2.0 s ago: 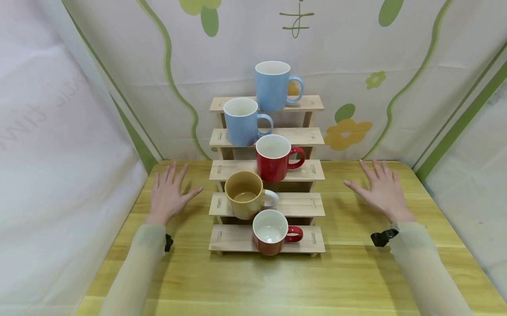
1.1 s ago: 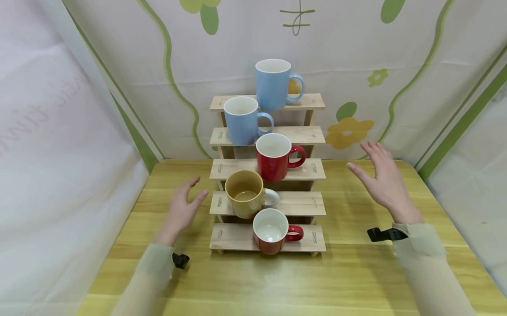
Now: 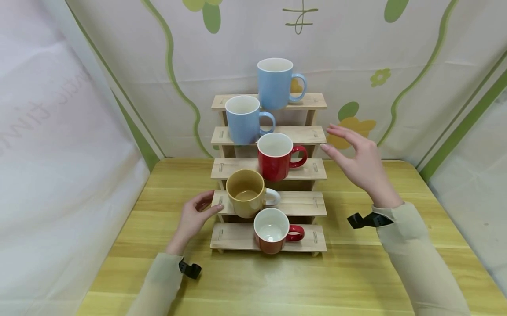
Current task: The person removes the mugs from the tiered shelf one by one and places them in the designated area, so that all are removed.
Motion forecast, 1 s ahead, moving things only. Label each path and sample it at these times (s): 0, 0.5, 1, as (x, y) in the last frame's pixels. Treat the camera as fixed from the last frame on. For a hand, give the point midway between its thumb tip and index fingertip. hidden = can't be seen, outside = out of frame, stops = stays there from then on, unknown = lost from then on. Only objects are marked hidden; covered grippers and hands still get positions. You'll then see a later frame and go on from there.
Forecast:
right hand: (326, 138) (321, 107) (316, 79)

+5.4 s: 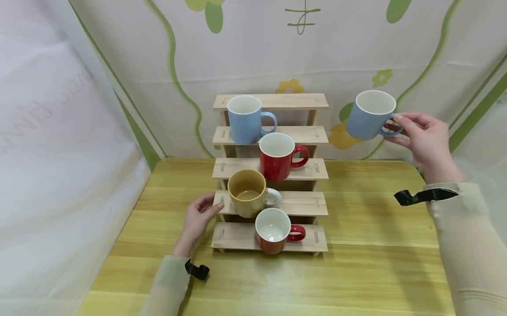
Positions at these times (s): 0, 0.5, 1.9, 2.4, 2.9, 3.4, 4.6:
light blue mug: (371, 115) (362, 133) (338, 169) (337, 171) (338, 171) (334, 175) (334, 175)
right hand: (398, 116) (386, 135) (354, 173) (352, 175) (355, 176) (370, 160) (352, 130)

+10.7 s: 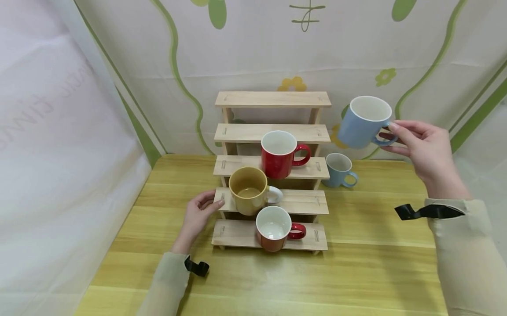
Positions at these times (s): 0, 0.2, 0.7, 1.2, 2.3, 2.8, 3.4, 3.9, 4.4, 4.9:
light blue mug: (364, 122) (373, 127) (389, 140) (393, 149) (368, 166) stops
right hand: (392, 126) (399, 133) (414, 147) (417, 156) (386, 171) (381, 173) (381, 172) (381, 172) (380, 172) (386, 166)

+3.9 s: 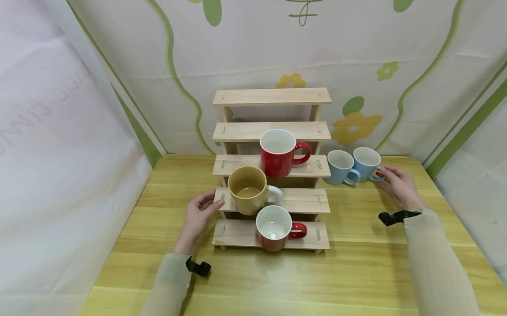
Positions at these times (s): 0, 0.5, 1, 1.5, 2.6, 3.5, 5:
right hand: (384, 169) (383, 169) (389, 163) (404, 140) (349, 140) (320, 145) (299, 144)

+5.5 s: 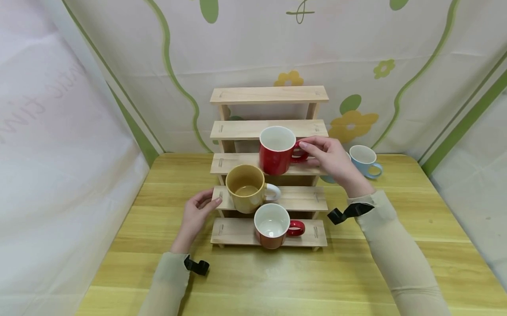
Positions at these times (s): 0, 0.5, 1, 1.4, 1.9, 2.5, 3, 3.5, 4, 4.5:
large red mug with white inside: (278, 150) (281, 149) (290, 150) (307, 152) (334, 151) (373, 148) (397, 151) (407, 157) (411, 148) (398, 153)
right hand: (299, 144) (304, 149) (315, 152) (333, 154) (364, 154) (405, 157) (428, 161) (437, 166) (437, 155) (420, 157)

